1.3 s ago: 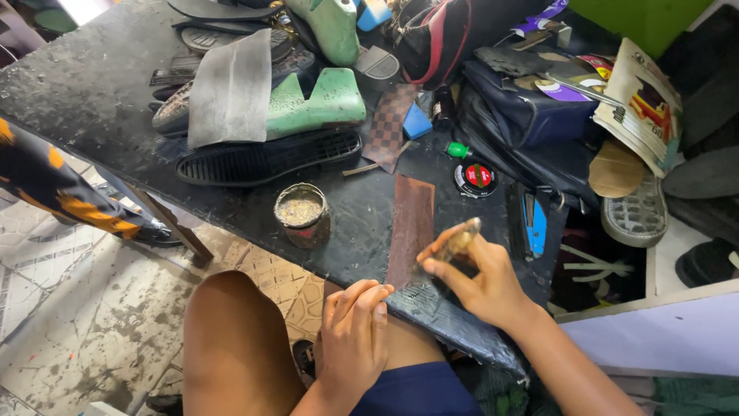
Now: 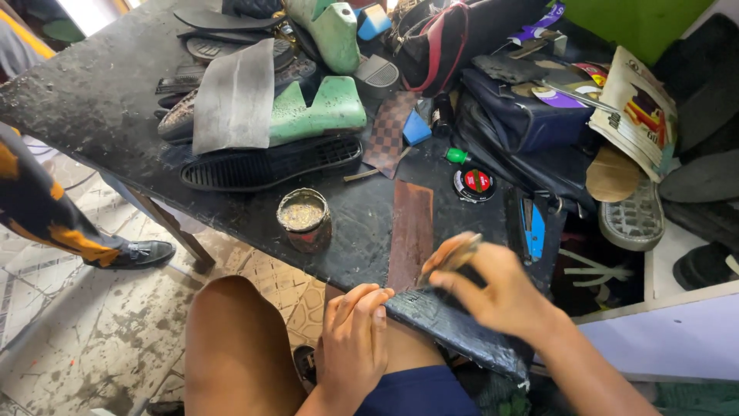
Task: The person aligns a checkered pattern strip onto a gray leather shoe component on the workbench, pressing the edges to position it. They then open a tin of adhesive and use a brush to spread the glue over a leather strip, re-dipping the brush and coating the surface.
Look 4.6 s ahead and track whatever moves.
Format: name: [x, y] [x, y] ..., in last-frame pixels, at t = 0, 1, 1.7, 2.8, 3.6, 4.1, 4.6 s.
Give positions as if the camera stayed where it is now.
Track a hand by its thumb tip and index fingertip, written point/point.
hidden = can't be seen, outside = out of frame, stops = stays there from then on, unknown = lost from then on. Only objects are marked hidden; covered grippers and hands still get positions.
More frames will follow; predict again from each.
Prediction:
wooden-handled glue brush: [453, 257] [443, 208] [491, 105] [391, 152] [334, 146] [311, 180] hidden
round metal tin lid: [301, 214] [301, 214] [301, 214] [298, 180] [285, 178] [284, 177] [299, 202]
left hand: [381, 308]/[384, 294] [378, 306]/[382, 294] [379, 315]/[380, 299] [281, 187]/[281, 186] [260, 169]/[266, 179] [258, 172]/[264, 181] [288, 214]/[270, 191]
right hand: [440, 271]/[442, 259] [425, 226]/[427, 215] [470, 106]/[479, 105] [383, 152]/[402, 133] [322, 143]/[337, 131] [318, 155]/[326, 163] unknown

